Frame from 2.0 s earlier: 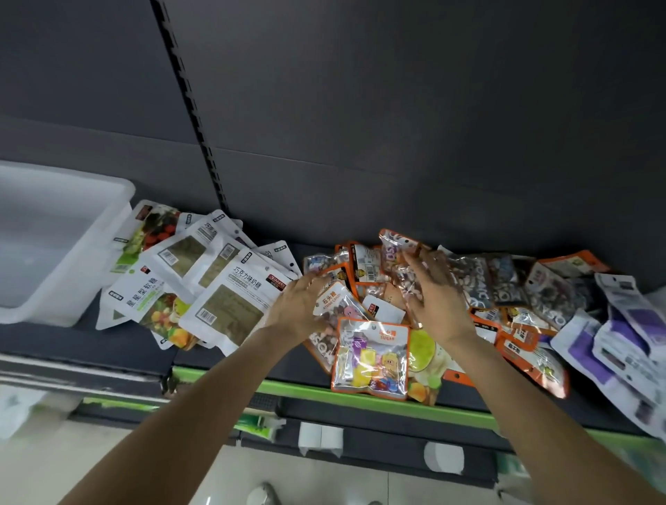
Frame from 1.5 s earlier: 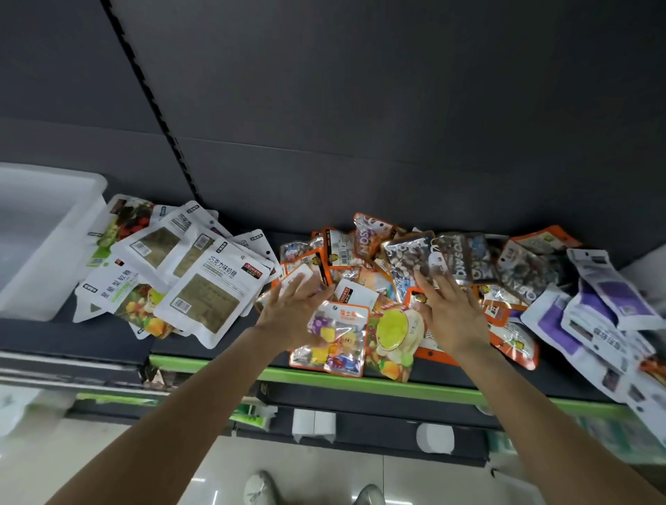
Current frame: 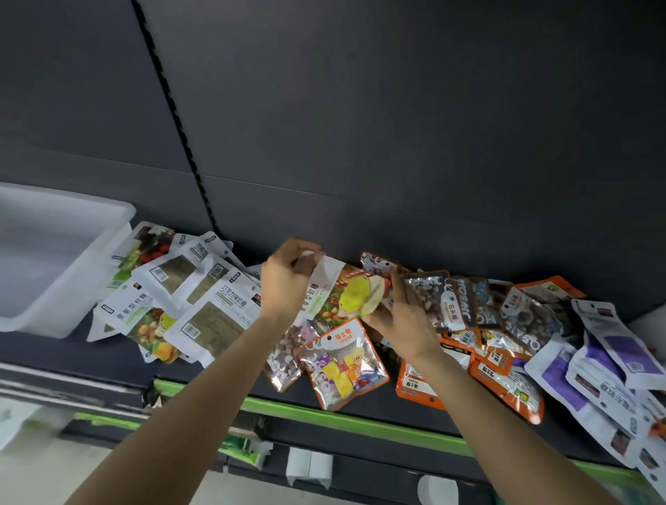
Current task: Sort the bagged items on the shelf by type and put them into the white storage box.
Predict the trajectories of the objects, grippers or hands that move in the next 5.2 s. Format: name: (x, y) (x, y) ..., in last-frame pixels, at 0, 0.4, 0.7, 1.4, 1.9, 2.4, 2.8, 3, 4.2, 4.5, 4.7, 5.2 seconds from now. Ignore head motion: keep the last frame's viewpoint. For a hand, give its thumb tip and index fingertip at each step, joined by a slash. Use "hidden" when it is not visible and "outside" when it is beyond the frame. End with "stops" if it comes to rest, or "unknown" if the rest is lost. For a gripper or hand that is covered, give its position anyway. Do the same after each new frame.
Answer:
white pouch with citrus fruit picture: (343, 294) (235, 287) (224, 287) (252, 281) stops
white pouch with blue landscape picture: (388, 330) (388, 330) (388, 330) (388, 330) (388, 330) (388, 330) (391, 338) (325, 356) (247, 296) (234, 288) (218, 292) (218, 292)
orange bag with white label: (427, 380) (427, 380) (427, 380) (427, 380) (445, 395) (451, 388) (450, 397) stops
brown Mosaic pebble candy bag: (435, 300) (435, 300) (435, 300) (431, 298) (444, 302) (459, 295) (458, 299) (457, 303) (449, 308) stops
left hand: (315, 253)/(321, 250) (196, 284)/(205, 252) (258, 316)/(272, 290) (363, 343)/(368, 289) (341, 345)/(361, 294) (376, 331)/(382, 310) (339, 318)/(369, 315) (317, 303)/(335, 307) (254, 305)/(244, 257) (251, 309)/(249, 267) (289, 305)/(295, 274) (368, 338)/(386, 312)
right hand: (361, 312)/(394, 267) (290, 331)/(304, 283) (294, 335)/(299, 289) (390, 325)/(408, 278) (415, 334)/(426, 287) (424, 322)/(434, 280) (415, 327)/(419, 290) (414, 325)/(418, 290) (299, 338)/(319, 282) (298, 337)/(317, 280) (335, 325)/(352, 276) (410, 353)/(422, 308)

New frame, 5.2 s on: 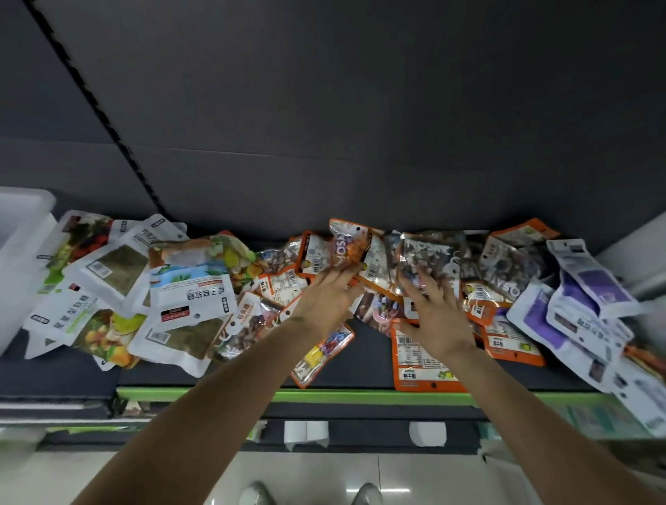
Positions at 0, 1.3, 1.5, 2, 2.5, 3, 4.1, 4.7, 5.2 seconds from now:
white pouch with pink bowl picture: (375, 310) (256, 298) (208, 283) (230, 293) stops
stack of white and purple pouches: (575, 312) (575, 312) (575, 312) (575, 312) (572, 300) (549, 312) (522, 292) (438, 252) (173, 257)
left hand: (350, 308)/(366, 278) (233, 291)/(247, 256) (170, 279)/(183, 231) (267, 275)/(270, 254) (478, 296)/(479, 275) (540, 352)/(575, 297) (521, 303)/(520, 265) (434, 268)/(452, 207) (128, 276)/(123, 220)
right hand: (394, 317)/(402, 269) (295, 318)/(308, 260) (281, 314)/(300, 257) (341, 296)/(343, 252) (504, 329)/(549, 285) (585, 311)/(609, 282) (548, 305)/(555, 274) (446, 280)/(454, 225) (160, 281)/(175, 227)

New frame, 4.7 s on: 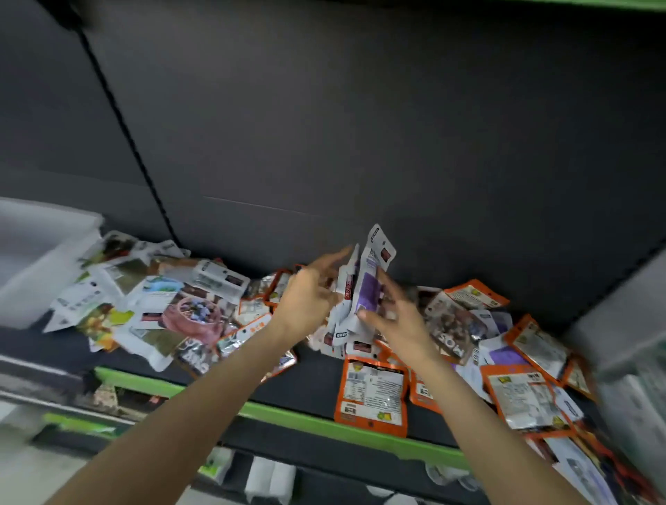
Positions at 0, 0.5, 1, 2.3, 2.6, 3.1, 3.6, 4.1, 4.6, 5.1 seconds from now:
white pouch with pink bowl picture: (202, 309) (202, 309) (202, 309) (202, 309) (202, 309) (191, 283) (204, 282) (206, 291) (227, 305) (227, 305)
stack of white and purple pouches: (361, 292) (139, 265) (133, 267) (183, 278) stops
clear bag of colorful square candy: (260, 349) (260, 349) (260, 349) (260, 349) (260, 349) (271, 364) (284, 380) (306, 383) stops
clear Mosaic pebble candy bag: (198, 356) (198, 356) (198, 356) (198, 356) (198, 356) (198, 356) (234, 346) (247, 345) (246, 363) (260, 361)
left hand: (339, 298)/(352, 249) (121, 275)/(129, 235) (121, 282)/(127, 245) (305, 340)/(318, 313) (251, 322)/(253, 286) (193, 308)/(209, 281) (199, 321)/(212, 287) (230, 309)/(242, 288) (284, 364)/(292, 300) (302, 361)/(311, 305)
right hand: (355, 312)/(371, 268) (142, 282)/(166, 246) (130, 279)/(150, 251) (372, 316)/(390, 291) (268, 325)/(273, 287) (259, 327)/(272, 305) (235, 327)/(259, 297) (280, 306)/(300, 279) (331, 329)/(334, 290) (342, 325)/(340, 288)

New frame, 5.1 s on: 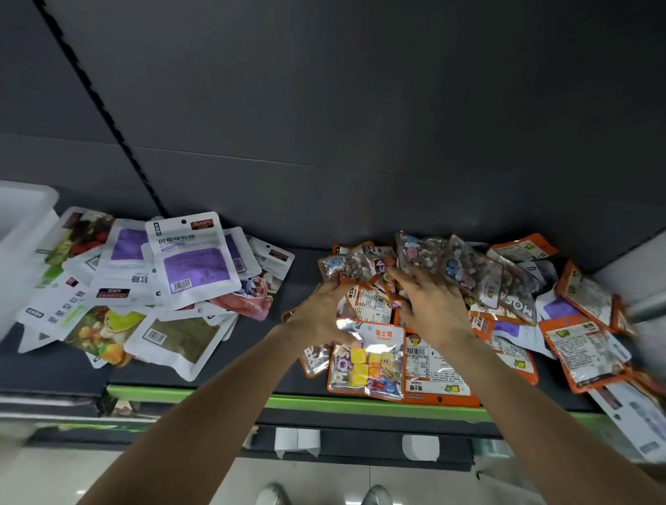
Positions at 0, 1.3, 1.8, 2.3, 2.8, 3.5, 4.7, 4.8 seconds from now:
white pouch with green window: hidden hidden hidden (423, 289) (424, 266) (431, 254) (420, 257) (378, 253)
white and green fruit pouch: hidden hidden hidden hidden hidden (422, 287) (391, 201) (342, 197)
clear Mosaic pebble candy bag: (314, 352) (308, 325) (308, 325) hidden hidden hidden hidden hidden
brown Mosaic pebble candy bag: (421, 256) (392, 265) (338, 278) (315, 289) (298, 298) hidden hidden hidden
brown Mosaic pebble candy bag: (472, 271) (411, 267) (424, 265) (401, 263) (379, 256) (376, 268) (366, 299) (366, 299)
left hand: (357, 344)/(352, 278) (403, 290)/(401, 254) (411, 296)/(424, 266) (375, 280)/(377, 262) (371, 282)/(355, 247) (366, 288)/(357, 246) (356, 254)/(357, 236) (327, 238)/(312, 205)
right hand: (399, 300)/(391, 258) (438, 289)/(433, 258) (455, 306)/(458, 276) (411, 300)/(431, 279) (414, 296)/(427, 285) (444, 290)/(447, 291) (435, 208)/(429, 207) (389, 204)/(385, 203)

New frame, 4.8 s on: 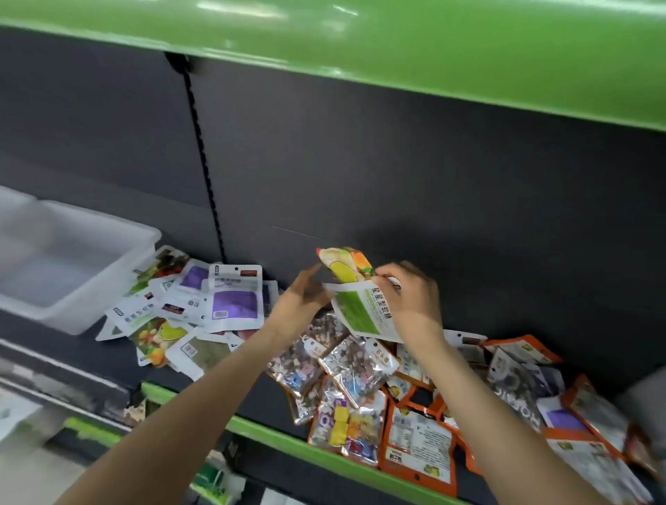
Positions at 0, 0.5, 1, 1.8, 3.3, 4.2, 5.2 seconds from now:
white pouch with green window: (363, 310) (210, 281) (223, 325) (220, 309) (211, 305) stops
white and green fruit pouch: (344, 264) (184, 245) (181, 277) (166, 278) hidden hidden hidden
white pouch with purple window: (465, 346) (465, 346) (465, 346) (465, 346) (454, 351) (460, 336) (213, 285)
white pouch with purple window: (562, 416) (562, 416) (562, 416) (562, 416) (562, 416) (528, 398) (245, 312)
dark Mosaic candy bag: (515, 388) hidden hidden hidden (513, 379) (501, 381) (501, 381)
left hand: (331, 294)/(326, 269) (172, 245)/(182, 249) (154, 288)/(179, 272) (172, 303)/(173, 273) (439, 333)/(438, 332) (463, 305)/(460, 306) (165, 269)/(168, 252)
right hand: (377, 275)/(376, 275) (215, 250)/(214, 253) (232, 271)/(231, 269) (197, 291)/(222, 270) (475, 406)/(498, 365) (523, 362)/(513, 364) (232, 267)/(231, 267)

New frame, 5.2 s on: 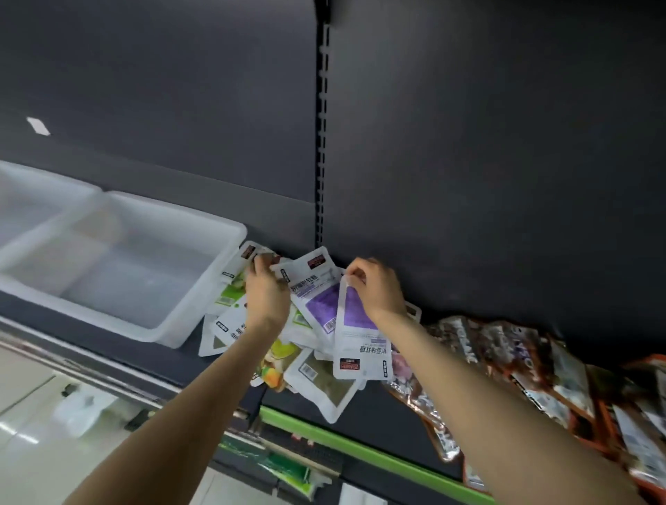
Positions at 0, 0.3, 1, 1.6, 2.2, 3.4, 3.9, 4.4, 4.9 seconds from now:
white pouch with purple window: (317, 292) (310, 287) (276, 278) stops
white pouch with purple window: (361, 325) (358, 322) (323, 293) stops
dark Mosaic candy bag: outside outside outside outside outside (628, 379) (616, 368) (616, 368) hidden
left hand: (275, 280)/(274, 258) (340, 330)/(333, 286) (390, 350)/(394, 317) (412, 367)/(414, 333) (587, 389)/(590, 366) outside outside/(647, 388) outside/(657, 387) (522, 333)/(511, 338)
right hand: (350, 275)/(348, 275) (347, 282)/(342, 266) (415, 360)/(439, 329) (439, 382)/(453, 344) (654, 431)/(665, 407) outside outside outside (567, 396)/(577, 342)

